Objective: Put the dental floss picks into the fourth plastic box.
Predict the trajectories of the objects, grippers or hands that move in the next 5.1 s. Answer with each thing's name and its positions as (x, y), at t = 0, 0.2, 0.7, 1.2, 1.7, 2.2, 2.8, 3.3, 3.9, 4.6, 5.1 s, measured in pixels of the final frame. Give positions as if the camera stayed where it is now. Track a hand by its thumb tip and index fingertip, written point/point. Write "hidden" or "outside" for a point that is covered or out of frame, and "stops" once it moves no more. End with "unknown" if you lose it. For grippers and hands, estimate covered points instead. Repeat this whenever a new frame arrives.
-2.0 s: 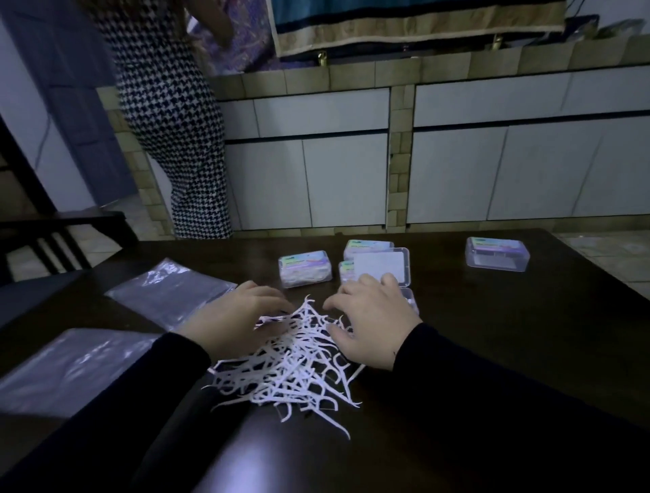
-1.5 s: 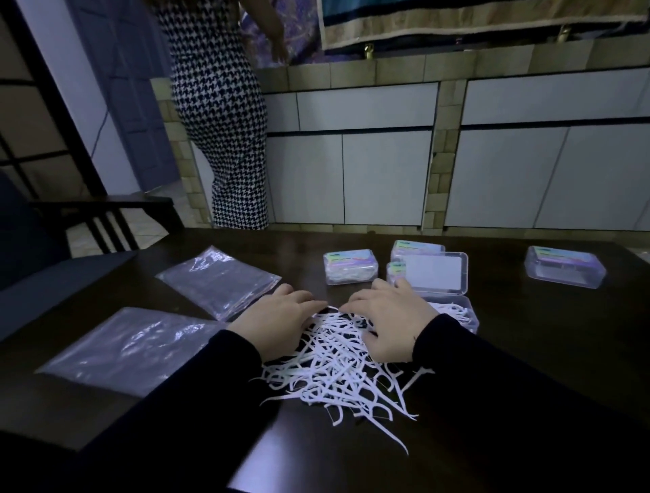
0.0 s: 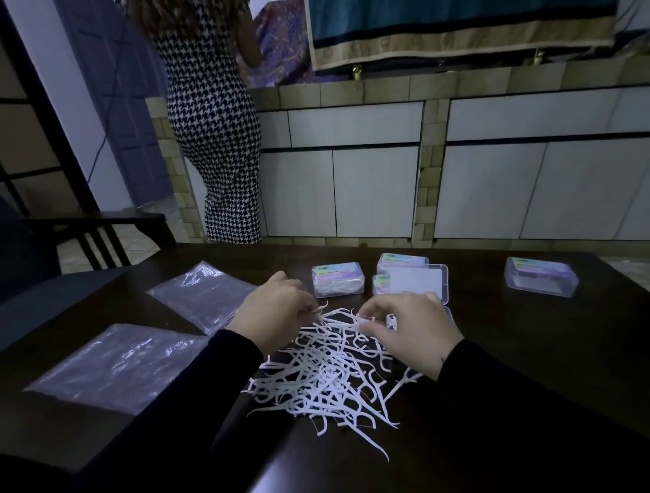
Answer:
bunch of white floss picks: (319, 310) (329, 302) (344, 297) (362, 298) (392, 292) (439, 318) (432, 321) (427, 321) (420, 324) hidden hidden
bunch of white floss picks: (357, 319) (360, 315) (383, 301) (414, 320) hidden hidden hidden hidden hidden hidden hidden
left hand: (323, 312)/(323, 304) (327, 302)/(327, 299) (336, 299)/(335, 302) (352, 305)/(350, 308) (388, 299)/(386, 302) (433, 308)/(437, 293) (447, 315)/(449, 312) (426, 319)/(421, 317) (408, 312)/(405, 312) (413, 303)/(412, 303) (354, 359)/(358, 315)
right hand: (353, 311)/(355, 306) (361, 308)/(366, 304) (382, 294)/(386, 289) (417, 310)/(418, 305) (419, 321)/(430, 295) (430, 336)/(432, 293) (427, 336)/(429, 295) (428, 336)/(431, 293) (427, 338)/(430, 295) (408, 358)/(406, 314) (386, 379)/(390, 347)

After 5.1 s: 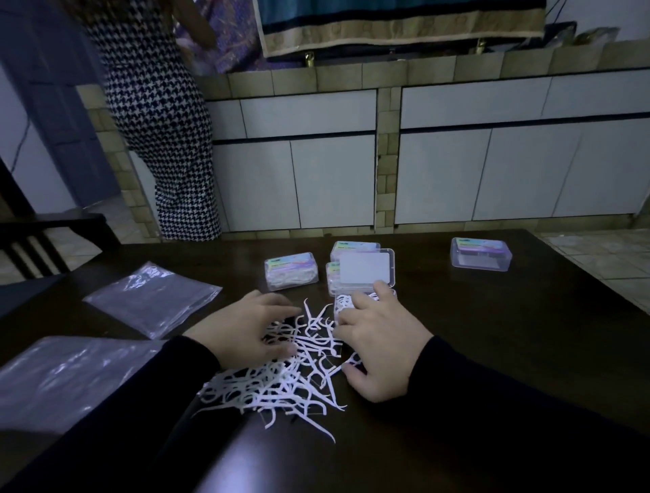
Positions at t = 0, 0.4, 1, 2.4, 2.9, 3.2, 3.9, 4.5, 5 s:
bunch of white floss picks: hidden hidden (291, 327) (306, 291) (323, 290) (361, 294) (382, 301) (370, 304) (378, 304)
left hand: (304, 348)/(309, 305) (286, 320)/(319, 306) (295, 327)/(315, 317) (290, 289)/(287, 293) (307, 290)/(303, 294) (339, 281)/(337, 282) (380, 291)/(383, 282) (359, 295)/(362, 292) (387, 296)/(386, 283)
right hand: (334, 364)/(340, 333) (334, 357)/(344, 338) (338, 343)/(337, 334) (382, 294)/(377, 286) (365, 290)/(358, 280) (366, 315)/(378, 275) (375, 318)/(378, 272) stops

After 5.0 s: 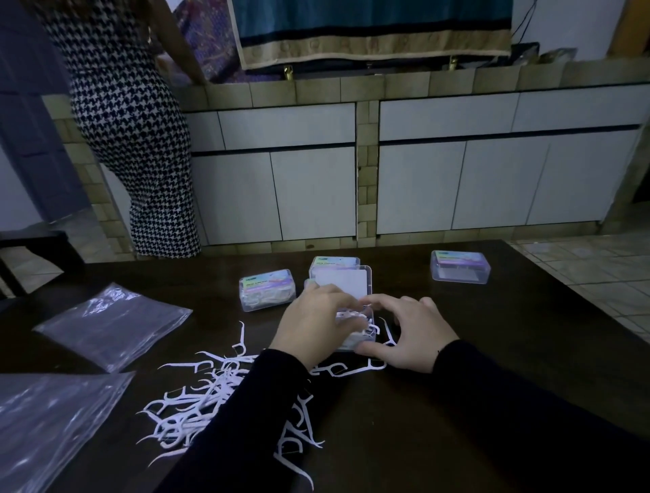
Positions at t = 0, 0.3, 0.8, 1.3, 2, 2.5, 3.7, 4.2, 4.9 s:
bunch of white floss picks: (357, 323) (355, 321) (361, 327) (360, 325) (343, 330) hidden hidden hidden hidden
bunch of white floss picks: hidden hidden hidden hidden hidden hidden (290, 374) (281, 372) (294, 351)
left hand: (367, 316)/(366, 302) (352, 311)/(349, 301) (363, 317)/(377, 315) (354, 314)/(367, 305) (332, 313)/(336, 313) (315, 370)/(309, 349) (300, 384)/(306, 366) (288, 372)/(298, 370) (287, 347)/(293, 352)
right hand: (352, 339)/(355, 291) (352, 341)/(355, 292) (351, 340)/(355, 294) (352, 339)/(356, 292) (350, 341)/(356, 294) (349, 361)/(387, 327) (318, 375)/(339, 373) (310, 372)/(318, 367) (332, 350)/(332, 349)

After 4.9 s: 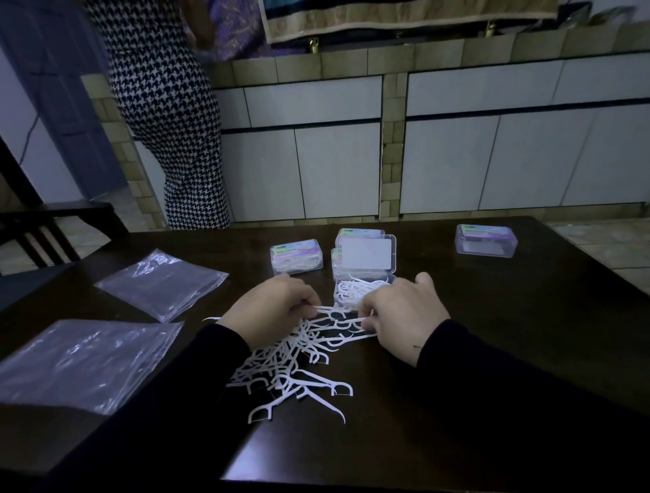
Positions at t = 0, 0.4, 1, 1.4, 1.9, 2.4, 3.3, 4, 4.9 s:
bunch of white floss picks: (323, 309) (322, 262) (323, 251) (326, 254) (364, 201) (373, 258) (365, 275) (369, 288) hidden
white floss pick: (355, 321) (365, 272) (362, 237) (361, 281) hidden hidden hidden hidden hidden
left hand: (316, 305)/(321, 310) (313, 270)/(314, 273) (312, 263)/(317, 264) (315, 263)/(319, 265) (360, 219)/(362, 218) (366, 262)/(367, 259) (356, 273)/(357, 267) (369, 278)/(368, 266) (336, 276)/(331, 280)
right hand: (357, 310)/(357, 310) (375, 265)/(375, 263) (358, 240)/(355, 235) (364, 275)/(365, 270) (365, 301)/(379, 263) (383, 274)/(385, 267) (373, 287)/(380, 259) (377, 291)/(380, 258) (375, 291)/(377, 265)

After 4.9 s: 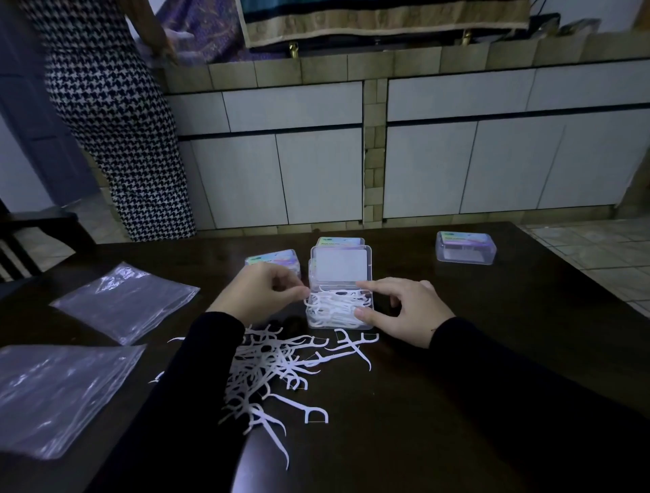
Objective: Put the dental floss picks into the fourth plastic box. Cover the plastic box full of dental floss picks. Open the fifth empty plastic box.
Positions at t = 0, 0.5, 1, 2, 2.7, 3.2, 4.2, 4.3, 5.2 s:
clear plastic floss box: (465, 248) (465, 248) (465, 248) (465, 248) (465, 248) (467, 246) (417, 307) (417, 320) (404, 310)
left hand: (313, 290)/(307, 294) (313, 272)/(312, 273) (316, 284)/(324, 277) (342, 316)/(346, 297) (356, 299)/(351, 288) (449, 263)/(453, 238) (407, 319)/(406, 290) (422, 342)/(419, 291) (409, 256)/(393, 255)
right hand: (353, 305)/(355, 276) (352, 308)/(355, 270) (347, 321)/(378, 235) (351, 317)/(357, 268) (365, 306)/(372, 257) (461, 260)/(478, 234) (425, 328)/(422, 280) (423, 343)/(416, 293) (419, 335)/(428, 274)

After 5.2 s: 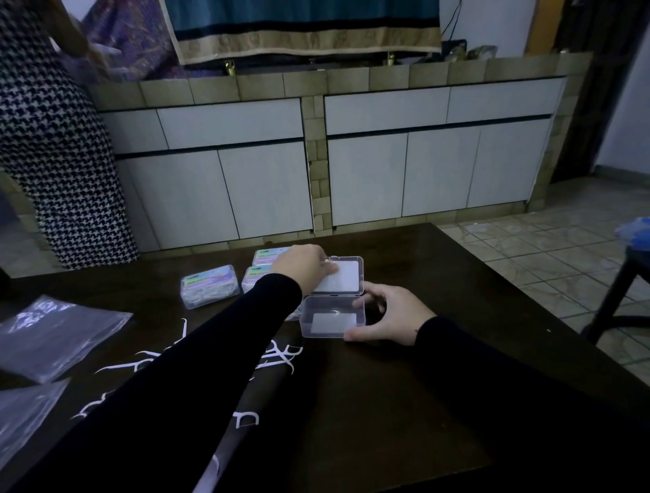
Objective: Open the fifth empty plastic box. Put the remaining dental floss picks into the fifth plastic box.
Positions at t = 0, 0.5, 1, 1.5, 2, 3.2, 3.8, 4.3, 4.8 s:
pile of white floss picks: (269, 361) (269, 361) (269, 361) (167, 400) (184, 382) (251, 362) stops
bunch of white floss picks: hidden hidden hidden hidden hidden (186, 350) (212, 324) (265, 268) (293, 247)
bunch of white floss picks: hidden hidden hidden hidden hidden (231, 331) (253, 289) (315, 265) (311, 310)
left hand: (335, 262)/(323, 262) (320, 272)/(320, 270) (262, 310)/(266, 301) (96, 470)/(146, 350) (133, 423)/(149, 340) (186, 355)/(193, 343) (205, 328)/(204, 322) (250, 271)/(251, 268) (284, 257)/(285, 256)
right hand: (345, 332)/(354, 276) (339, 331)/(350, 281) (266, 360)/(268, 323) (144, 459)/(146, 360) (168, 416)/(158, 348) (224, 328)/(232, 328) (239, 280)/(240, 287) (309, 259)/(309, 262) (305, 303)/(305, 296)

